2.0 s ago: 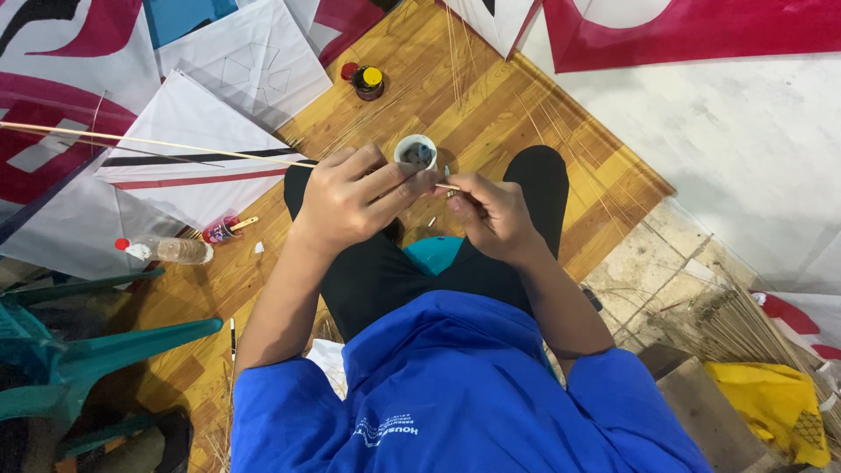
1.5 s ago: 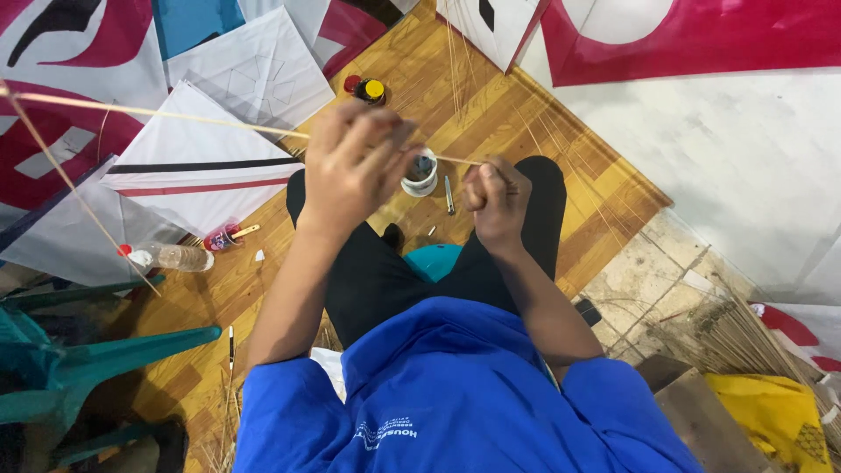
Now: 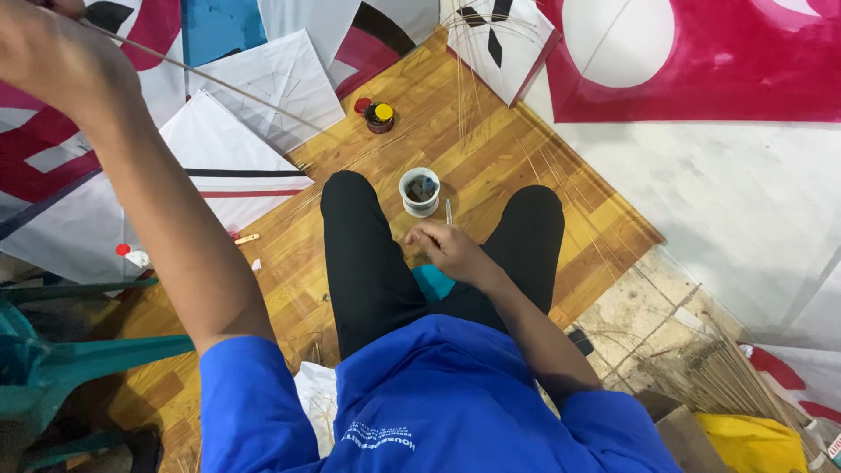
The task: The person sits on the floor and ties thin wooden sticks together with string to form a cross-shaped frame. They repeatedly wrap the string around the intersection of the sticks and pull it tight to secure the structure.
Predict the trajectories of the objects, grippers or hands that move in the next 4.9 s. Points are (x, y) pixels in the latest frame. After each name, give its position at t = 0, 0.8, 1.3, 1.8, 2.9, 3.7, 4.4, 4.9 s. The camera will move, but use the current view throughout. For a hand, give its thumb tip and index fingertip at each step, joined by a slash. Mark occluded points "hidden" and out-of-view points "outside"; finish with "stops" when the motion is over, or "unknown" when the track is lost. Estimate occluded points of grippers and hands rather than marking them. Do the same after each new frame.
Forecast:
cross-shaped bamboo stick frame: (87, 24) (157, 33) (215, 42) (302, 46) (314, 56) (314, 58) (310, 68) (306, 66)
thin string: hidden (364, 200) (363, 190) (351, 188) hidden hidden hidden hidden
right hand: (415, 234)/(407, 243) (404, 188)/(398, 190) (385, 169)/(385, 164) (354, 93)/(360, 91) (333, 63)/(348, 63) (334, 66)/(341, 67) (317, 75)/(338, 58) (313, 77)/(323, 56)

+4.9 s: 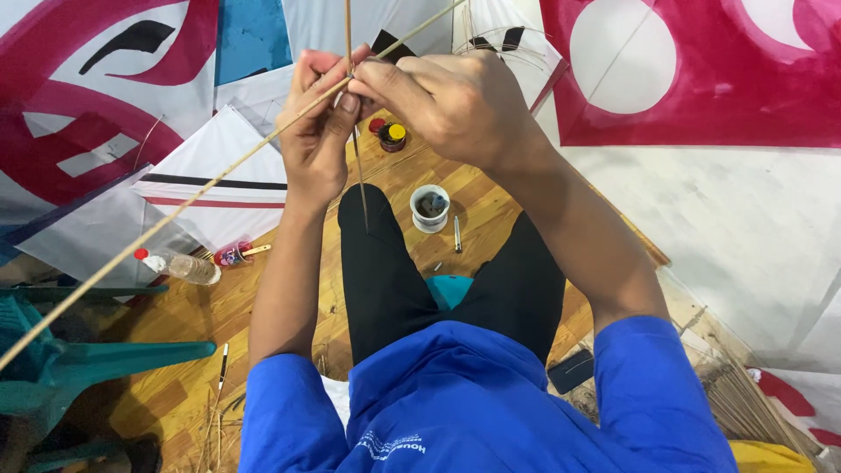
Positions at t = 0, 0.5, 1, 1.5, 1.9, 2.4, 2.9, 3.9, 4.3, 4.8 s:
cross-shaped bamboo stick frame: (351, 78) (353, 79) (348, 81) (337, 81) (330, 83) (327, 85) (320, 85) (310, 84) (306, 85) (180, 62)
left hand: (354, 93)/(359, 55) (359, 98)/(361, 65) (352, 104)/(353, 73) (341, 100)/(344, 72) (336, 103)/(336, 76) (335, 103)/(339, 79) (326, 103)/(327, 75) (318, 103)/(319, 77) (315, 103)/(314, 77) (210, 74)/(199, 63)
right hand: (358, 86)/(367, 68) (358, 88)/(372, 72) (388, 72)/(404, 63) (482, 57)/(497, 45) (528, 53)/(540, 41) (552, 45)/(566, 39) (572, 43)/(588, 35) (589, 45)/(604, 42) (589, 48)/(604, 48) (602, 68)/(611, 70)

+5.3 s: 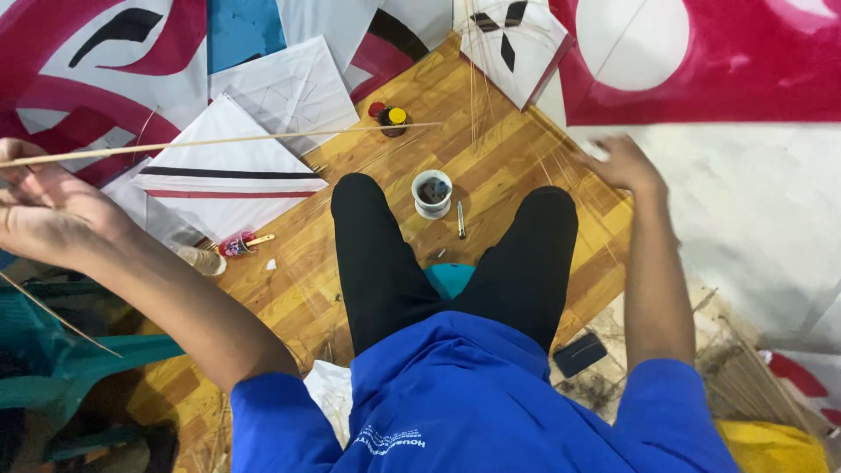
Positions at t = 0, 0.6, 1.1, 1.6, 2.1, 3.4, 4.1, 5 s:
cross-shaped bamboo stick frame: (26, 162) (33, 168) (113, 132) (156, 194) (166, 214) (117, 198) (101, 192) (119, 192)
left hand: outside (53, 170)/(35, 155) (321, 175)/(319, 155) (422, 188)/(431, 187) (418, 189)/(426, 189) (403, 181)/(413, 183) (409, 184)/(421, 186) (413, 187)/(419, 188)
right hand: (571, 154)/(590, 139) (462, 165)/(454, 160) (464, 162)/(458, 165) (453, 187)/(447, 179) (455, 194)/(446, 193) (436, 215)/(433, 221) (447, 196)/(434, 191) (453, 199)/(434, 201)

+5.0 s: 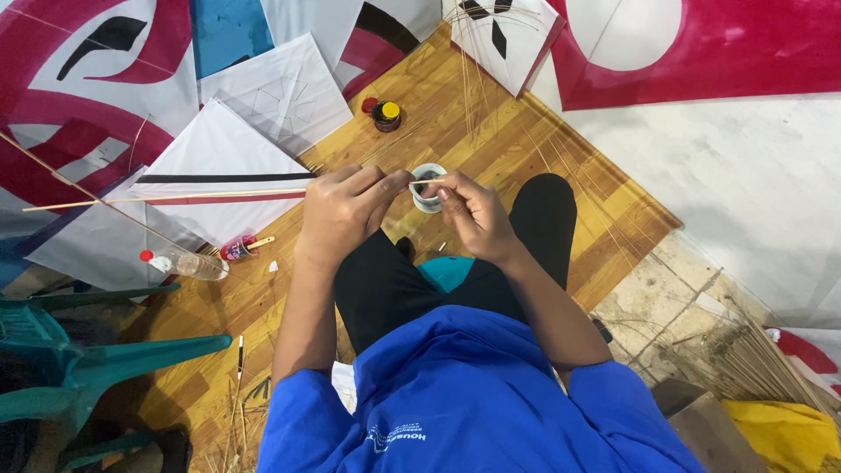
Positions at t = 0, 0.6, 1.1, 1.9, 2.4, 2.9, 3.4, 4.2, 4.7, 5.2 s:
cross-shaped bamboo stick frame: (99, 201) outside (13, 62) (73, 120) (59, 136) (70, 136) (79, 117) (189, 76) (250, 65) (269, 76)
thin string: hidden hidden hidden hidden hidden hidden (371, 209) (347, 199) (327, 213) hidden
left hand: (398, 180)/(405, 181) (405, 178)/(404, 183) (381, 131)/(382, 113) outside outside outside outside/(15, 97) (200, 57)/(236, 66) (256, 76)/(254, 55) (307, 101)/(297, 67)
right hand: (441, 191)/(422, 193) (430, 179)/(415, 170) (459, 157)/(441, 148) (449, 168)/(434, 165) (443, 171)/(427, 178) (423, 182)/(410, 191) (403, 235)/(399, 248) (380, 173)/(374, 166) (336, 70)/(332, 98) (292, 85)/(300, 57)

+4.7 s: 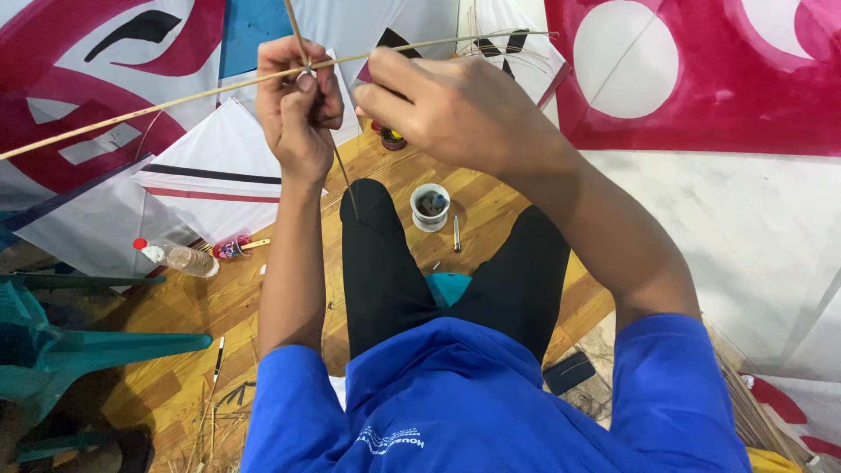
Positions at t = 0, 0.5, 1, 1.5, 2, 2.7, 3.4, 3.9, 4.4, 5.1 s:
cross-shaped bamboo stick frame: (309, 67) (327, 79) (235, 25) (45, 15) (260, 20) (332, 42) (340, 46) (349, 47) (340, 56) (330, 60)
left hand: (313, 77)/(313, 59) (359, 105)/(351, 74) (276, 21)/(269, 17) outside (306, 19)/(298, 30) (339, 44)/(370, 32) (348, 51)/(366, 10) (347, 63)/(365, 11) (340, 68)/(355, 39) (336, 69)/(338, 39)
right hand: (393, 80)/(387, 103) (353, 88)/(365, 64) (454, 63)/(467, 61) (546, 93)/(549, 98) (449, 105)/(453, 54) (402, 77)/(405, 89) (390, 59)/(398, 70) (385, 80)/(421, 83) (356, 55)/(364, 51) (342, 52)/(350, 49)

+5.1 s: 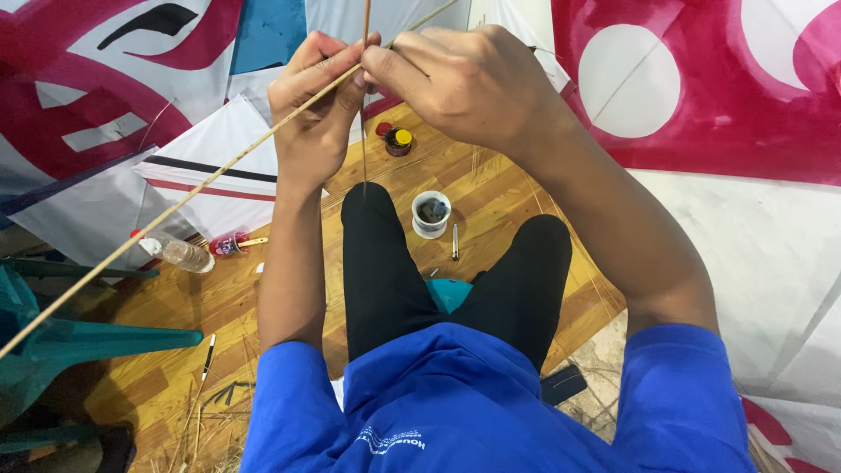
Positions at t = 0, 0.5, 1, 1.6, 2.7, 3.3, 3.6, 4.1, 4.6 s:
cross-shaped bamboo stick frame: (364, 63) (360, 66) (359, 65) (361, 68) (336, 65) (329, 71) stops
left hand: (368, 72)/(373, 43) (365, 80)/(361, 57) (361, 82)/(361, 71) (364, 85)/(361, 57) (337, 81)/(338, 66) (333, 85)/(334, 69) stops
right hand: (376, 56)/(385, 53) (362, 65)/(383, 60) (365, 66)/(382, 59) (368, 68)/(387, 58) (490, 38)/(503, 38) (533, 51)/(545, 49) (543, 63)/(557, 60) (557, 73)/(569, 67) (555, 75)/(573, 70)

